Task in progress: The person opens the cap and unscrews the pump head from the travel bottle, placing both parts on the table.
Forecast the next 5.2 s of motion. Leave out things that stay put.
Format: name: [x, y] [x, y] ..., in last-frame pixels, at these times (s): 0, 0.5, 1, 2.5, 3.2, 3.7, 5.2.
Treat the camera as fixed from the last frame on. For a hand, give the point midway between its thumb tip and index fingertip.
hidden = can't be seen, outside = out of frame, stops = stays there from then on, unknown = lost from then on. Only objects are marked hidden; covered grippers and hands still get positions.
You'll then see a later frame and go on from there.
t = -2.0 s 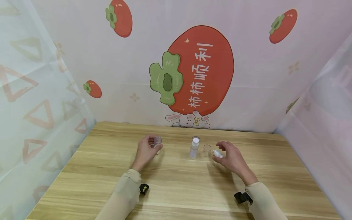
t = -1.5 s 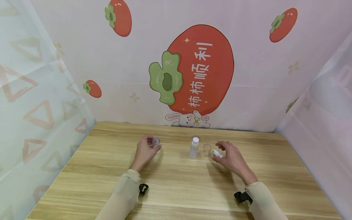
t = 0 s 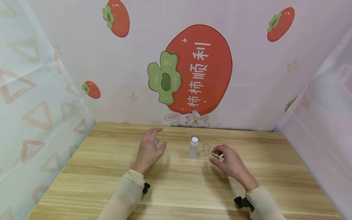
clear travel bottle body: [193, 151] [193, 151] [193, 151] [192, 151] [193, 151] [193, 150] [184, 152]
clear plastic cap: [195, 139] [195, 139] [195, 139] [195, 139] [195, 139] [195, 139] [197, 148]
left hand: [161, 137] [169, 138] [177, 142] [190, 149] [193, 149] [193, 149] [186, 152]
right hand: [209, 157] [205, 159] [203, 161] [203, 159] [202, 155] [202, 154] [198, 155]

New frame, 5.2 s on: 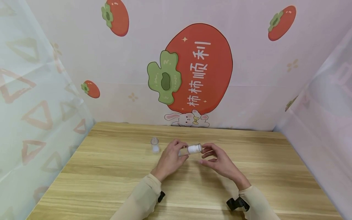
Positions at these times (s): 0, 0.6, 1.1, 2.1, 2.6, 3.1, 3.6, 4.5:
clear travel bottle body: [184, 152] [185, 155] [186, 156] stops
white pump head: [194, 149] [196, 154] [197, 156] stops
clear plastic cap: [197, 148] [199, 154] [201, 156] stops
left hand: [186, 152] [186, 156] [187, 157] [187, 159] stops
right hand: [198, 155] [196, 156] [194, 157] [193, 158] [194, 158] [194, 159] stops

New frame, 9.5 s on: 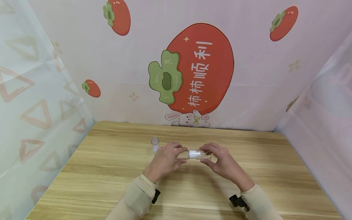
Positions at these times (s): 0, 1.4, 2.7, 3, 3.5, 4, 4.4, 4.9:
clear plastic cap: [205, 155] [209, 157] [205, 161] [206, 162] stops
right hand: [197, 157] [202, 160] [200, 166] [201, 167] [203, 168] [201, 166] [199, 162] [196, 159]

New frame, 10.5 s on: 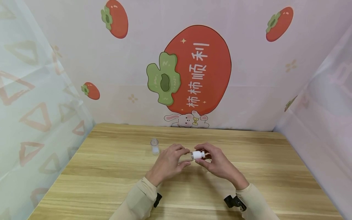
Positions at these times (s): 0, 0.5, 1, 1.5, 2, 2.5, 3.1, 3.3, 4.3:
white pump head: [199, 155] [198, 155] [199, 155] [201, 156] [206, 155] [216, 150] [219, 157] [219, 160] [217, 163]
right hand: [193, 156] [192, 158] [193, 159] [194, 160] [199, 156] [209, 151] [213, 157] [213, 160] [211, 164]

